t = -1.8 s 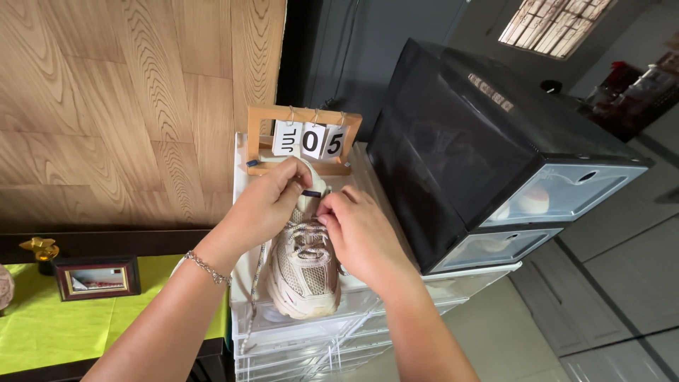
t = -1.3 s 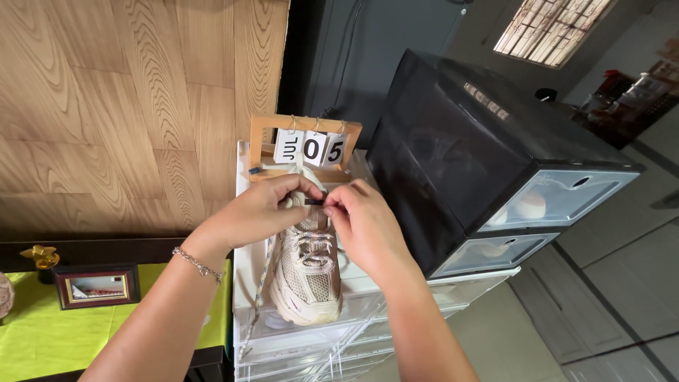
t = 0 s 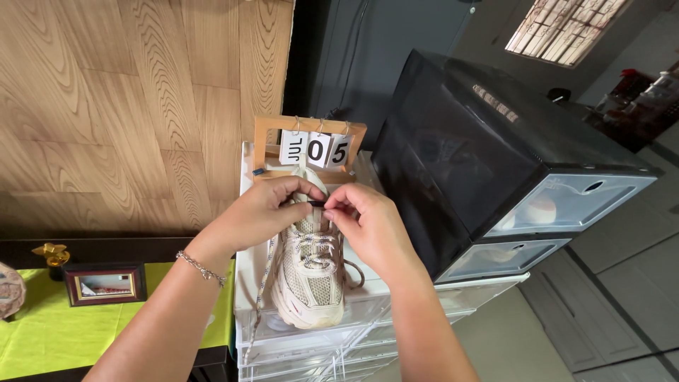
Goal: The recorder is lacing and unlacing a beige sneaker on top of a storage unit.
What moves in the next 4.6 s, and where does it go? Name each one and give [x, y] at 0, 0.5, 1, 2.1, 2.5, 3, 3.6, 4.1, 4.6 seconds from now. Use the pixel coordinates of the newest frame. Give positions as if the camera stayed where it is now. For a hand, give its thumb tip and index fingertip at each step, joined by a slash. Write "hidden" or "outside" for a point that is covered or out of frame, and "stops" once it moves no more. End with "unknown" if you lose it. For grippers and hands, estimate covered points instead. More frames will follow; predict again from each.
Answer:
speckled white shoelace: [316, 240] [313, 239] [309, 240] [294, 193] [294, 186] [296, 187] [311, 177] [298, 163] [339, 176]
left hand: [311, 209]/[322, 199] [287, 204]/[317, 193] [280, 207]/[310, 161] [299, 201]/[309, 197] [262, 155]/[278, 155] [242, 136]/[261, 132] [308, 211]/[312, 205] [286, 190]/[290, 188] [291, 205]/[292, 199]
right hand: [328, 215]/[331, 208] [321, 217]/[317, 205] [307, 214]/[312, 209] [299, 125]/[297, 120] [304, 141]/[293, 126] [278, 151]/[275, 153] [303, 84]/[298, 85] [341, 24]/[334, 3] [350, 55]/[361, 69]

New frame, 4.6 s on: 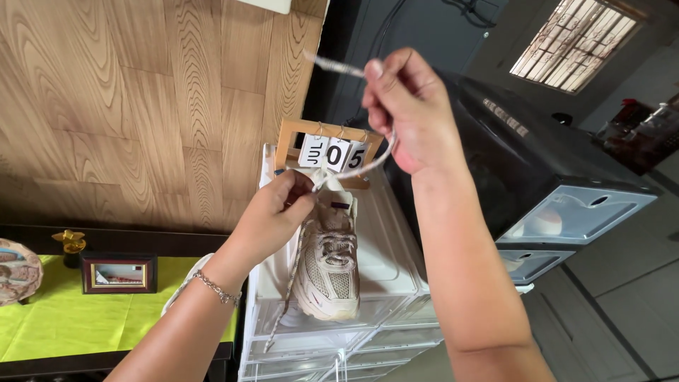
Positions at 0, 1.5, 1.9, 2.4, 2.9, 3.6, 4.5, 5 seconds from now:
speckled white shoelace: [361, 172] [346, 226] [332, 241] [339, 234] [331, 242] [328, 243] stops
left hand: [311, 199]/[311, 193] [300, 215]/[299, 207] [300, 212]/[303, 207] [323, 229]/[308, 213] [311, 225]/[303, 210] [310, 225]/[303, 213] [309, 221]/[301, 211] [302, 223]/[302, 215]
right hand: [379, 64]/[388, 77] [362, 177]/[362, 171] [314, 214]/[316, 208] [341, 175]/[339, 176] [328, 217]/[331, 212] [322, 219]/[324, 213] [325, 213]/[325, 207] [319, 217]/[324, 212]

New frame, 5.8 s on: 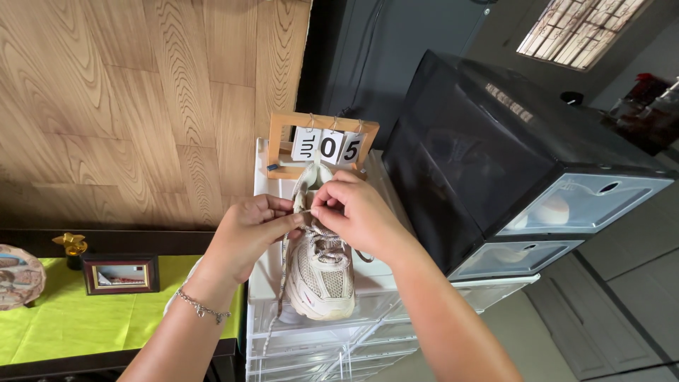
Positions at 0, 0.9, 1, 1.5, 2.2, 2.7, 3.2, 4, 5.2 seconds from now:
speckled white shoelace: [324, 238] [324, 235] [324, 235] [319, 232] [312, 228] [303, 220] [289, 203] [301, 220] [313, 233]
left hand: [297, 218]/[296, 211] [296, 214]/[297, 207] [299, 213]/[297, 207] [287, 207]/[289, 208] [283, 206]/[286, 204] [252, 188]/[254, 184] [183, 154]/[174, 145] [280, 203]/[274, 202] [293, 214]/[282, 215]
right hand: [314, 215]/[321, 210] [310, 209]/[317, 206] [312, 208]/[316, 205] [311, 204]/[315, 201] [312, 195]/[311, 201] [303, 188]/[293, 189] [313, 172]/[295, 198] [310, 177]/[296, 198] [331, 171]/[323, 187]

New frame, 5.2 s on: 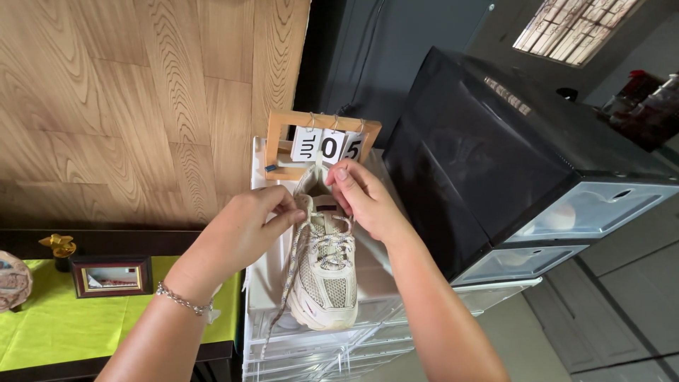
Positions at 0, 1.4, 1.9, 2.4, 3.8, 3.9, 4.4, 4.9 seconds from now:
speckled white shoelace: [321, 236] [337, 242] [337, 242] [337, 242] [340, 232] [345, 234] [358, 228] [360, 231]
left hand: [300, 215]/[288, 216] [324, 201]/[315, 183] [331, 198]/[316, 199] [324, 198]/[310, 200] [330, 229]/[315, 191] [330, 243]/[321, 190] [353, 225]/[343, 190] [376, 191]/[373, 172]
right hand: [339, 170]/[330, 186] [339, 177]/[338, 192] [335, 182]/[343, 183] [311, 222]/[337, 215] [355, 181]/[355, 172] [357, 179]/[355, 172] [372, 174]/[366, 167] [370, 171]/[369, 162]

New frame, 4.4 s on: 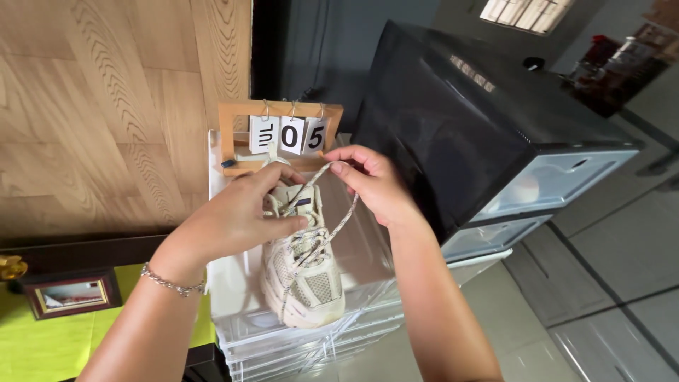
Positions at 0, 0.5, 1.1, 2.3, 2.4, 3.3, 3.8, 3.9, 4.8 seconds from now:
speckled white shoelace: [324, 225] [321, 230] [305, 159] [300, 175] [304, 178] [303, 219] [297, 211] [298, 213] [294, 207]
left hand: [311, 225]/[300, 188] [333, 188]/[329, 167] [261, 171]/[259, 148] [266, 181]/[272, 168] [279, 188]/[283, 174] [291, 192]/[293, 181] [300, 192]/[305, 183] [302, 192]/[305, 185] [299, 186]/[304, 183]
right hand: [333, 168]/[327, 161] [329, 165]/[326, 155] [341, 160]/[334, 155] [322, 189]/[329, 175] [320, 192]/[330, 180] [304, 219]/[309, 210] [301, 217]/[314, 210] [303, 215]/[316, 210] [298, 207]/[310, 205]

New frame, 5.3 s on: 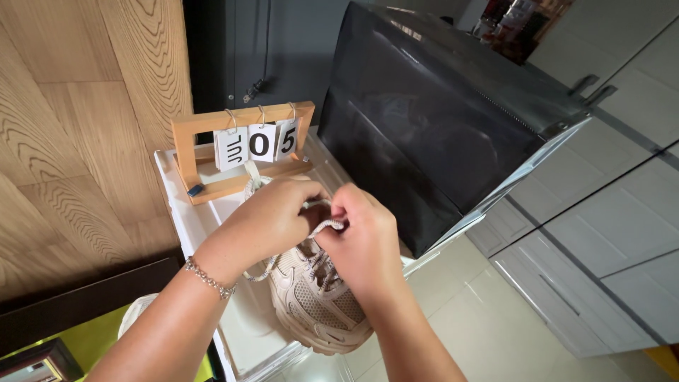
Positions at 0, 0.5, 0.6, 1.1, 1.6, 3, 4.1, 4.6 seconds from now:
beige sneaker: [312, 278] [317, 281] [317, 281] [321, 279] [329, 282] [347, 284] [348, 281] [348, 286]
speckled white shoelace: [318, 230] [316, 235] [315, 236] [326, 255] [329, 255] [339, 242] [359, 227] [341, 249]
left hand: [318, 216]/[326, 206] [316, 221]/[324, 212] [316, 221]/[325, 210] [343, 228]/[320, 223] [336, 227]/[326, 224] [354, 200]/[341, 207] [352, 198]/[346, 198] [341, 213]/[331, 204]
right hand: [323, 222]/[343, 215] [320, 224]/[321, 204] [319, 226]/[321, 205] [334, 220]/[351, 207] [352, 223]/[339, 210] [370, 204]/[363, 205] [397, 164]/[400, 143] [359, 225]/[350, 226]

